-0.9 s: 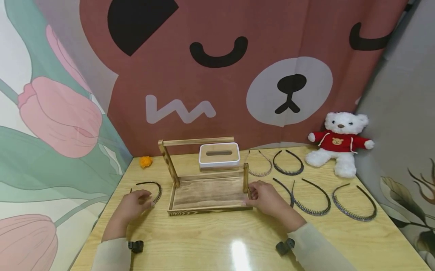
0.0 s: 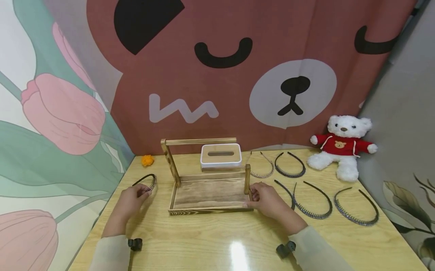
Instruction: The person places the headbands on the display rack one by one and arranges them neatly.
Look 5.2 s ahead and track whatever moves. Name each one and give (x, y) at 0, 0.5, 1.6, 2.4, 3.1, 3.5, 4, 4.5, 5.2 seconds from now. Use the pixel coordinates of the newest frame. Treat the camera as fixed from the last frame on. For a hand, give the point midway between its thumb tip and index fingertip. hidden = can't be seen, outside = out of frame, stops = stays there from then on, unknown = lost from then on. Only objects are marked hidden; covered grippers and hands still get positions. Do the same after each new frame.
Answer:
champagne rhinestone headband: (150, 189) (139, 167) (131, 150) (134, 132) (148, 130) (152, 134) (165, 148) (168, 151) (169, 152)
left hand: (151, 193) (141, 168) (129, 145) (133, 131) (147, 128) (151, 132) (162, 147) (166, 150) (166, 150)

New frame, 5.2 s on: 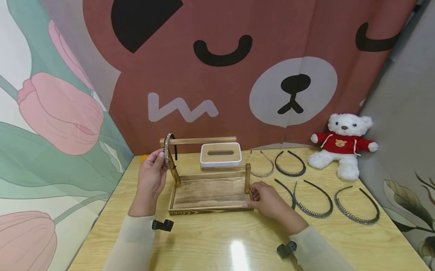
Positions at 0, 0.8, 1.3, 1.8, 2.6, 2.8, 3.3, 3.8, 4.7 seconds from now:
navy beaded headband: (290, 198) (290, 198) (290, 198) (290, 198) (290, 198) (290, 198) (290, 198) (290, 198) (273, 205)
left hand: (166, 150) (168, 172) (176, 195) stops
right hand: (248, 198) (248, 198) (249, 197) (249, 197) (249, 196) (249, 196) (255, 195) (283, 210) (281, 211)

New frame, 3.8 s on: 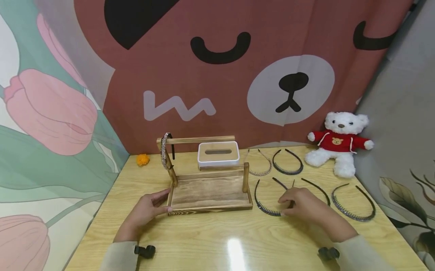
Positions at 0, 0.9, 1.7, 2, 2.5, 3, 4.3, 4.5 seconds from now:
navy beaded headband: (272, 212) (272, 204) (279, 164) (277, 153) (260, 137) (226, 139) (173, 153) (171, 153)
right hand: (281, 208) (280, 210) (283, 161) (279, 151) (263, 131) (230, 135) (174, 147) (172, 147)

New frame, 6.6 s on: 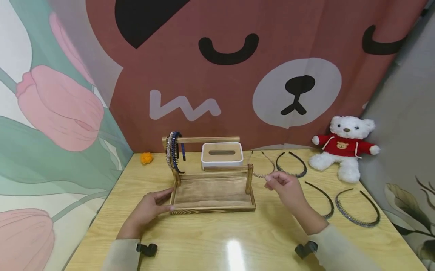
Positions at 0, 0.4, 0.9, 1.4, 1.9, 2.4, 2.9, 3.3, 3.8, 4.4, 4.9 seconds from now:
light blue rhinestone headband: (327, 213) (327, 213) (327, 213) (315, 215) (296, 217) (291, 218) (289, 210) (297, 181) (297, 172) (294, 162) (280, 142)
right hand: (268, 181) (294, 196) (318, 215) (316, 220) (295, 221) (291, 219) (290, 213) (294, 182) (296, 167) (295, 158) (283, 138)

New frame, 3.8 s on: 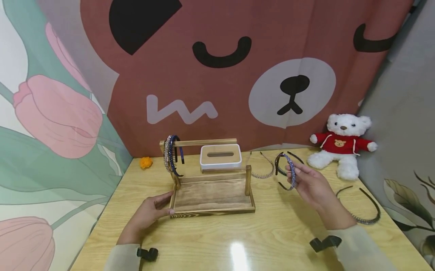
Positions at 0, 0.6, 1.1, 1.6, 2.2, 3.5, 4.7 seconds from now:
light blue rhinestone headband: (292, 170) (289, 160) (274, 141) (241, 141) (199, 150) (176, 155) (178, 155)
right hand: (293, 166) (293, 157) (279, 138) (246, 136) (201, 144) (179, 145) (206, 157)

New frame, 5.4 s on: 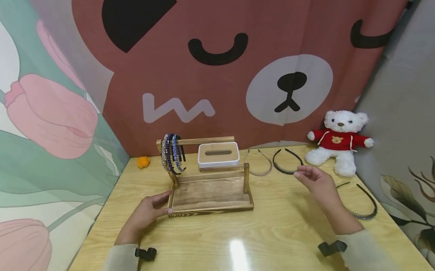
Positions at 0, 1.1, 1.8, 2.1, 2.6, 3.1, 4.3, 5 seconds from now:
gray-blue rhinestone headband: (358, 215) (349, 214) (295, 208) (282, 207) (285, 208) (285, 210) (288, 169) (287, 145)
right hand: (299, 171) (333, 199) (284, 191) (271, 191) (292, 204) (293, 213) (291, 170) (291, 143)

